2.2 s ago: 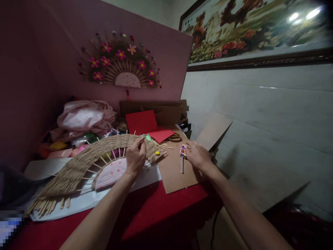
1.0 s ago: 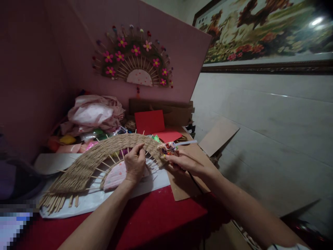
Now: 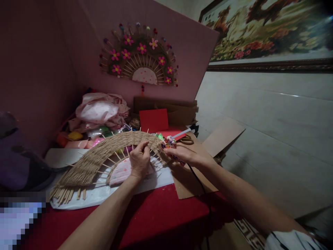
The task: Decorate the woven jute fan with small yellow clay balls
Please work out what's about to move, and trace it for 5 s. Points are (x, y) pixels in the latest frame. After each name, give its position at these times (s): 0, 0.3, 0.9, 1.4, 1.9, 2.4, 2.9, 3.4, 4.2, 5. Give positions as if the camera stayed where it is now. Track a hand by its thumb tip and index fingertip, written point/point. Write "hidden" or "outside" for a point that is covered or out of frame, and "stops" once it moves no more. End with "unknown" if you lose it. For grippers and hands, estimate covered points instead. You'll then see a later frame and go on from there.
floral hot glue gun: (170, 143) (169, 142) (166, 142) (166, 142) (167, 142) (167, 142) (168, 141) (169, 141) (195, 141) (199, 153)
lump of yellow clay: hidden hidden hidden hidden hidden hidden hidden hidden (140, 150) (154, 144)
left hand: (146, 146)/(149, 142) (147, 146)/(150, 142) (147, 147)/(150, 142) (147, 147)/(150, 142) (146, 147)/(149, 142) (146, 147)/(149, 142) (147, 147)/(150, 142) (147, 144)/(149, 141) (147, 145)/(145, 140) (154, 142)/(156, 138)
right hand: (164, 151)/(169, 156) (164, 150)/(169, 156) (162, 149)/(169, 155) (161, 149)/(169, 155) (162, 149)/(168, 155) (164, 150)/(168, 155) (163, 150)/(169, 156) (164, 147)/(169, 154) (192, 146)/(193, 146) (184, 151)/(180, 149)

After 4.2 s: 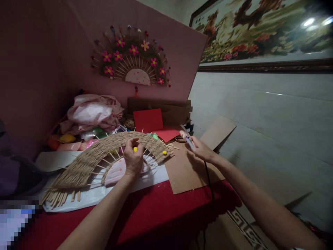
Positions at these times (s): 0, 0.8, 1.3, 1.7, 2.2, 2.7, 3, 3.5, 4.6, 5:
floral hot glue gun: (188, 139) (191, 150) (194, 158) stops
lump of yellow clay: (135, 149) (149, 143) (155, 147) (154, 148) (155, 149) (156, 152) (152, 152) (149, 148) (150, 165) (151, 164)
small yellow clay ball: hidden hidden hidden hidden hidden hidden hidden (164, 144) (160, 157) hidden
left hand: (141, 144)/(139, 140) (148, 141)/(151, 137) (154, 146)/(154, 143) (157, 149)/(154, 146) (154, 146)/(154, 143) (158, 150)/(155, 149) (159, 153)/(155, 151) (153, 144)/(151, 144) (160, 159)/(157, 161) (162, 156)/(158, 160)
right hand: (185, 143)/(186, 143) (177, 148)/(174, 147) (155, 151)/(154, 148) (157, 150)/(156, 152) (157, 153)/(156, 145) (159, 154)/(158, 153) (160, 155)/(158, 156) (167, 141)/(166, 144) (158, 159)/(156, 155) (159, 159)/(158, 157)

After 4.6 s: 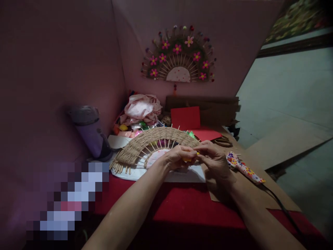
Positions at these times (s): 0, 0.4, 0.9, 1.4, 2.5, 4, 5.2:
lump of yellow clay: (187, 159) (188, 159) (189, 159) (189, 159) (190, 155) hidden (187, 150)
small yellow clay ball: (198, 153) hidden hidden hidden (199, 150) (201, 149) (205, 145)
left hand: (199, 154)/(195, 156) (201, 152)/(196, 156) (201, 151)/(196, 157) (201, 150)/(196, 156) (201, 145)/(195, 153) (202, 145)/(197, 150) (194, 147)/(195, 143)
right hand: (196, 154)/(194, 151) (197, 155)/(196, 152) (198, 155)/(196, 153) (199, 154)/(198, 152) (197, 152)/(198, 150) (201, 150)/(201, 148) (205, 147)/(205, 144)

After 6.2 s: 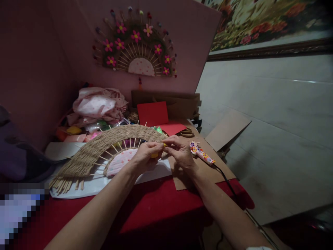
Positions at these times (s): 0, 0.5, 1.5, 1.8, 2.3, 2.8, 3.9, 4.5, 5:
small yellow clay ball: (165, 145) (164, 146) (162, 144) (160, 144) (160, 142) (160, 143) (161, 144) (157, 138) (159, 129)
left hand: (165, 144)/(162, 151) (165, 143)/(161, 150) (164, 143)/(160, 151) (164, 142)/(158, 152) (163, 142)/(160, 151) (163, 141)/(160, 151) (164, 143)/(159, 152) (146, 135)/(146, 138) (144, 143)/(147, 145)
right hand: (163, 148)/(163, 143) (163, 148)/(162, 146) (163, 149)/(163, 145) (162, 148)/(163, 145) (163, 147)/(162, 145) (163, 147)/(163, 147) (163, 149)/(163, 145) (160, 139)/(160, 139) (160, 131)/(159, 131)

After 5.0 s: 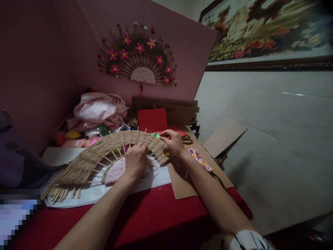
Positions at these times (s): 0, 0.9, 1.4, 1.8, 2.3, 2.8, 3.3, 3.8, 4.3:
woven jute fan: (110, 155) (116, 151) (115, 149) (115, 149) (115, 150) (115, 150) (116, 146) (116, 145) (119, 143)
small yellow clay ball: (161, 138) (169, 137) (170, 134) (164, 138) (159, 143) (160, 140) stops
left hand: (145, 150)/(147, 152) (146, 150)/(146, 153) (147, 149)/(147, 153) (149, 149)/(147, 154) (151, 150)/(149, 155) (150, 150)/(149, 154) (150, 148)/(150, 141) (151, 145)/(152, 140) (151, 147)/(156, 139)
right hand: (160, 138)/(159, 137) (166, 138)/(165, 139) (169, 137)/(167, 137) (164, 142)/(161, 142) (161, 146)/(158, 145) (170, 134)/(168, 135) (180, 131)/(169, 134) (169, 136)/(161, 138) (169, 135)/(161, 137)

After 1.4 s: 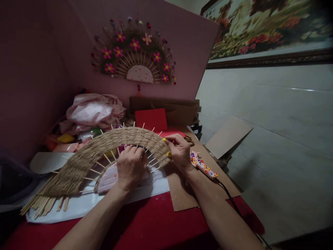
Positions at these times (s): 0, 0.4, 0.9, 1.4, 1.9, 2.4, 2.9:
small yellow clay ball: (164, 140) (157, 145) (152, 149) (153, 146) (153, 146) (153, 146) (153, 143)
left hand: (143, 154)/(143, 158) (145, 154)/(143, 159) (147, 155)/(146, 160) (146, 155)/(146, 159) (145, 152)/(146, 145) (146, 150)/(148, 144) (147, 152)/(152, 142)
right hand: (166, 140)/(165, 140) (161, 145)/(158, 146) (158, 150)/(155, 149) (168, 137)/(166, 137) (180, 133)/(167, 137) (167, 139)/(158, 141) (167, 138)/(157, 140)

